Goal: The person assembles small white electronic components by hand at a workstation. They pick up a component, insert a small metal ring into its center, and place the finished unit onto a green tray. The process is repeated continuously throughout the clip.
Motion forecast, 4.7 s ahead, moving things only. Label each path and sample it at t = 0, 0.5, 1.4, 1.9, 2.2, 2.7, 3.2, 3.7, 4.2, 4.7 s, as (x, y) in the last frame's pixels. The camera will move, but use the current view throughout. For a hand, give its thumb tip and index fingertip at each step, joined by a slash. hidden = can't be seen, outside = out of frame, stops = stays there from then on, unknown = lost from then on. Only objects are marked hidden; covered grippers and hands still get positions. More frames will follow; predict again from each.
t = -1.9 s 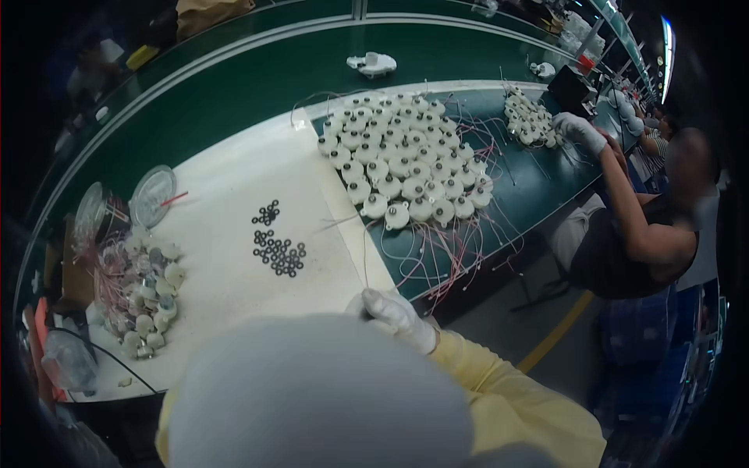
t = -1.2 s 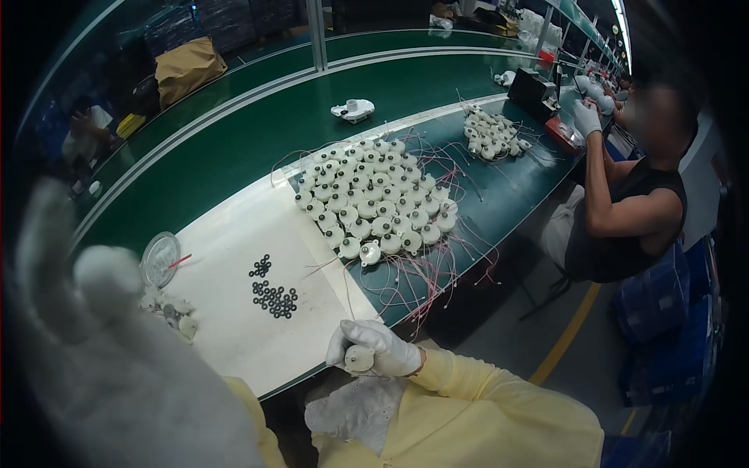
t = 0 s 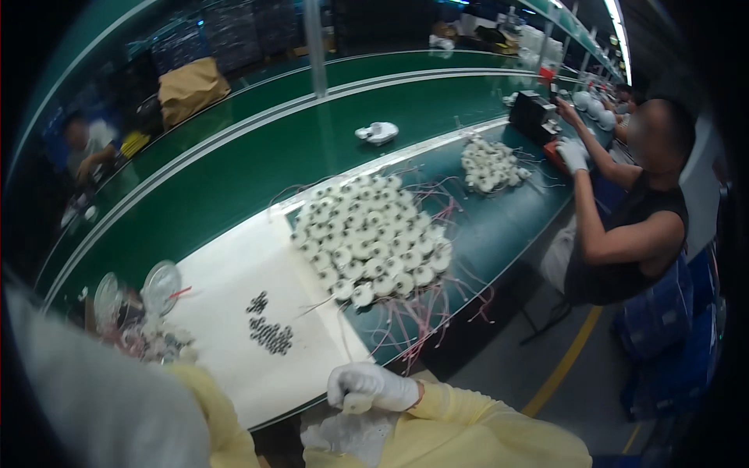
white round motor with wires: (357, 402) (363, 388) (397, 374) (396, 378) (379, 371) (319, 333) (293, 330) (290, 332) (331, 315) (387, 288)
small dark metal ring: hidden hidden hidden hidden hidden hidden hidden (294, 333) (303, 336) (388, 280)
left hand: (95, 334)/(77, 321) (153, 372)/(129, 360) (181, 426)/(149, 422) (191, 434)/(167, 429) (221, 421)/(192, 413) (212, 417)/(191, 405) (211, 419)/(193, 406) (213, 419)/(196, 406) (210, 421)/(198, 410) (202, 414)/(191, 406)
right hand: (344, 376)/(331, 401) (376, 366)/(345, 377) (420, 337)/(403, 360) (416, 343)/(405, 369) (400, 334)/(381, 359) (328, 317)/(323, 313) (311, 327)/(296, 317) (306, 328)/(295, 317) (317, 333)/(317, 325) (404, 273)/(372, 271)

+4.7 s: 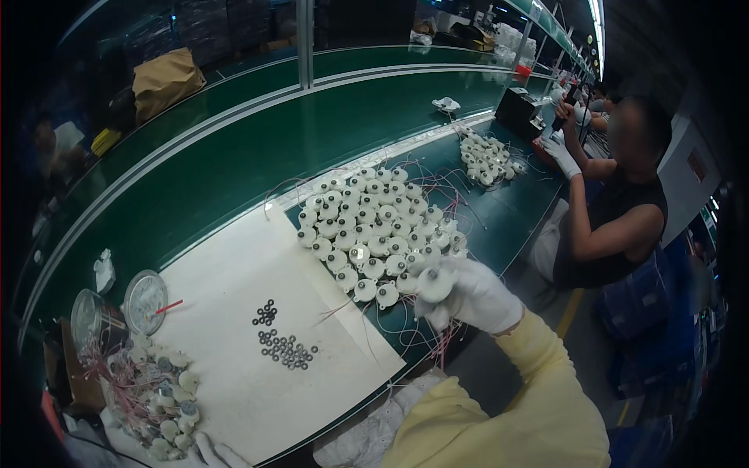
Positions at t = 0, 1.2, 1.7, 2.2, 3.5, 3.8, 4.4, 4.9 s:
white round motor with wires: (434, 283) (406, 175) (411, 175) (411, 175) (411, 175) (411, 175) hidden hidden
small dark metal ring: (432, 275) (406, 170) (418, 171) (418, 171) hidden hidden hidden hidden
bunch of white motors with pink wires: (150, 395) (150, 395) (150, 395) (150, 395) (159, 383) (163, 377) (156, 384) (173, 396)
small yellow-handled pointed tool: hidden hidden hidden hidden (370, 378) (359, 369) hidden hidden
left hand: (213, 442)/(199, 435) (207, 448)/(195, 439) (211, 446)/(197, 438) (243, 464)/(235, 451) (123, 357)/(107, 364) (102, 361)/(100, 361) (125, 389)/(97, 377) (128, 395)/(99, 379)
right hand: (446, 266)/(405, 267) (402, 174)/(403, 170) (437, 159)/(430, 161) (525, 315)/(492, 317) (371, 367)/(358, 393) (362, 377)/(348, 397) (157, 444)/(158, 433) (138, 385)/(146, 378)

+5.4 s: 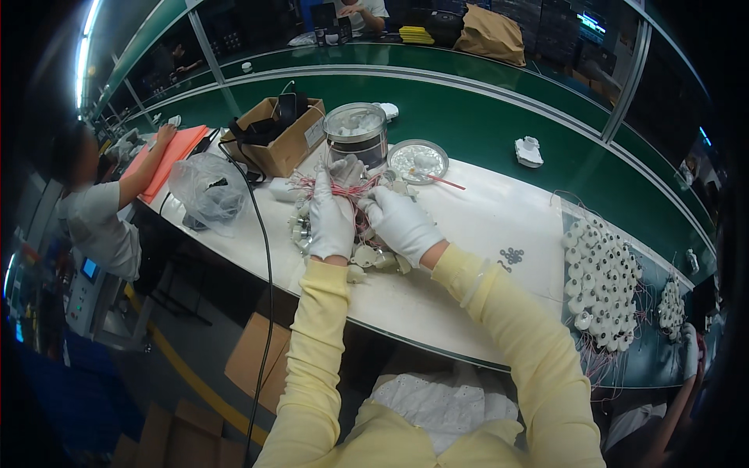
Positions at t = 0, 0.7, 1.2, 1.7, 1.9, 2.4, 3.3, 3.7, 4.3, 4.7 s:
bunch of white motors with pink wires: (360, 228) (356, 226) (352, 223) (353, 226) (356, 226) (369, 223) (377, 219) (381, 220) (342, 190) (348, 202)
left hand: (340, 189)/(340, 162) (317, 173)/(339, 162) (304, 175)/(322, 165) (307, 173)/(329, 163) (309, 173)/(333, 162) (343, 186)/(342, 167) (365, 170)/(368, 175) (340, 138)/(349, 155) (285, 81)/(302, 95) (300, 98)/(274, 80)
right hand: (365, 203)/(368, 206) (362, 199)/(361, 195) (351, 195)/(350, 193) (345, 188)/(345, 186) (344, 186)/(344, 184) (282, 64)/(288, 76) (341, 108)/(346, 145) (589, 408)/(528, 403) (588, 403)/(540, 394) (583, 393)/(542, 390)

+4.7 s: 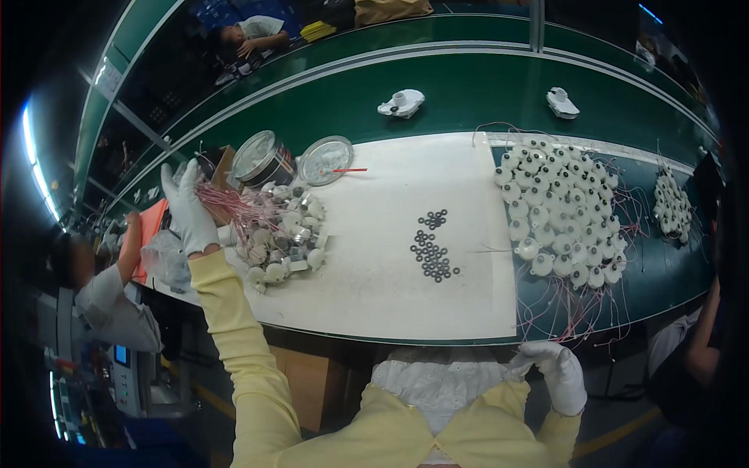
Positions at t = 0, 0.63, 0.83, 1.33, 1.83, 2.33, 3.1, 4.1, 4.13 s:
left hand: (189, 169)/(170, 161) (334, 264)/(334, 237) (324, 252)/(321, 234) (322, 273)/(318, 252) (340, 299)/(330, 263) (349, 293)/(336, 259) (342, 291)/(333, 257) (334, 297)/(332, 264) (334, 297)/(332, 263)
right hand: (566, 349)/(521, 351) (551, 351)/(515, 350) (547, 352)/(515, 349) (565, 360)/(538, 347) (601, 328)/(609, 328) (631, 272)/(628, 255) (636, 261)/(642, 244) (629, 227)/(636, 192) (630, 225)/(636, 193)

